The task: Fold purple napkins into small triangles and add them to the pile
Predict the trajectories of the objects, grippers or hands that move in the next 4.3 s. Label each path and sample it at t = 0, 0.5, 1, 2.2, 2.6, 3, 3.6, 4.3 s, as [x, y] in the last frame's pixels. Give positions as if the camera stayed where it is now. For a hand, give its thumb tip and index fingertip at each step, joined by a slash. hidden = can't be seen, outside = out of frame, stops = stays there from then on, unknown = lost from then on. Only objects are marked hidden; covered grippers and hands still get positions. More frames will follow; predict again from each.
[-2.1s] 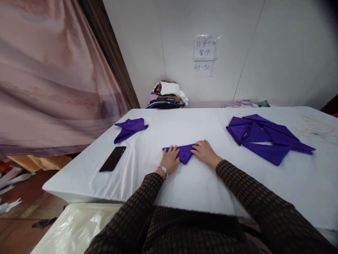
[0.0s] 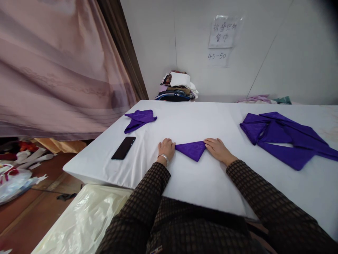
left hand: [174, 143]/[175, 146] [173, 143]/[174, 144] [171, 143]/[171, 143] [198, 154]/[192, 144] [198, 154]/[192, 144] [200, 158]/[193, 143] [181, 149]/[187, 145] [189, 152]/[191, 148]
right hand: [206, 145]/[202, 142] [206, 145]/[202, 143] [206, 146]/[202, 142] [200, 148]/[197, 140] [199, 150]/[196, 142] [205, 144]/[201, 138] [208, 146]/[201, 139] [216, 148]/[211, 146]

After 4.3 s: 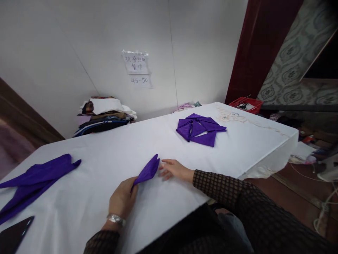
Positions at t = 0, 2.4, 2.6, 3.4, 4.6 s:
purple napkin: [148, 171] [223, 145] [224, 148] [205, 157] [181, 143]
left hand: [137, 184]/[140, 177] [156, 192]/[157, 184] stops
right hand: [161, 163]/[158, 163] [223, 136]/[222, 136] [225, 142]/[224, 141] [212, 157]/[213, 153] [188, 145]/[188, 144]

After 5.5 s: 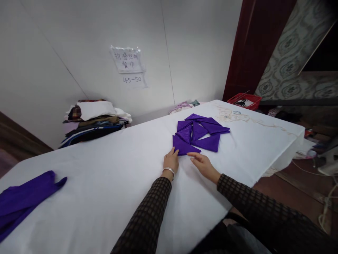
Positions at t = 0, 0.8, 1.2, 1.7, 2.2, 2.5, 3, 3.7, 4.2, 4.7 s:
purple napkin: [183, 147] [180, 147] [181, 148] [180, 147] [179, 146] [178, 147] [176, 146] [169, 142] [171, 129] [171, 129]
left hand: [177, 157]/[179, 151] [171, 174]/[172, 165] [136, 202]/[138, 193] [127, 204]/[130, 199] [128, 202]/[131, 200] [128, 202]/[131, 200] [129, 203]/[132, 201] [131, 203]/[133, 200] [131, 205]/[133, 201] [132, 206]/[134, 201]
right hand: [191, 159]/[188, 155] [190, 162]/[187, 154] [189, 163]/[186, 154] [184, 165]/[180, 154] [181, 156]/[178, 150] [179, 156]/[176, 152] [180, 156]/[174, 151] [171, 149]/[168, 145] [168, 134]/[168, 131] [167, 136]/[166, 132]

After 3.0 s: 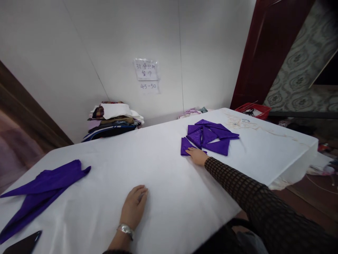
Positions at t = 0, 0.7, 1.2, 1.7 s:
purple napkin: [187, 147] [181, 143] [182, 131] [182, 131]
right hand: [191, 156]/[185, 151] [183, 149]/[179, 145] [179, 135]/[180, 133] [179, 138]/[178, 133]

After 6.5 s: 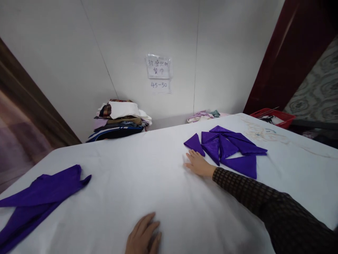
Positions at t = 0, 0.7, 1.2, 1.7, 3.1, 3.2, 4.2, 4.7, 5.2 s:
purple napkin: [52, 187] [52, 187] [52, 187] [52, 187] [52, 187] [52, 187] [49, 193] [70, 183] [166, 215]
right hand: [185, 164]/[186, 154] [190, 153]/[187, 145] [186, 147]/[184, 142] [187, 153]/[184, 147] outside outside outside [171, 249]/[161, 240] [180, 214]/[170, 209]

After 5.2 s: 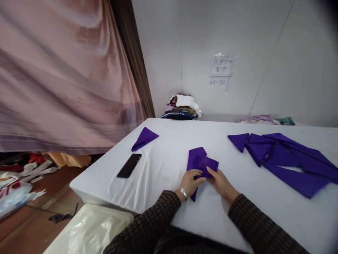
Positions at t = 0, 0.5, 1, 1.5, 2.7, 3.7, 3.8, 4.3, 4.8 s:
purple napkin: [200, 164] [201, 166] [201, 167] [200, 168] [197, 164] [191, 140] [191, 149] [195, 162] [187, 161]
left hand: [206, 178]/[204, 178] [200, 178]/[202, 177] [199, 178]/[200, 179] [198, 176]/[196, 179] [173, 162]/[172, 164] [168, 146]/[165, 148] [171, 163]/[167, 164] [173, 177]/[172, 178] [164, 142]/[163, 143]
right hand: [209, 167]/[203, 165] [209, 175]/[205, 169] [212, 170]/[204, 169] [210, 173]/[205, 171] [239, 163]/[235, 165] [274, 141]/[268, 146] [265, 155]/[256, 155] [212, 189]/[205, 173] [236, 152]/[230, 152]

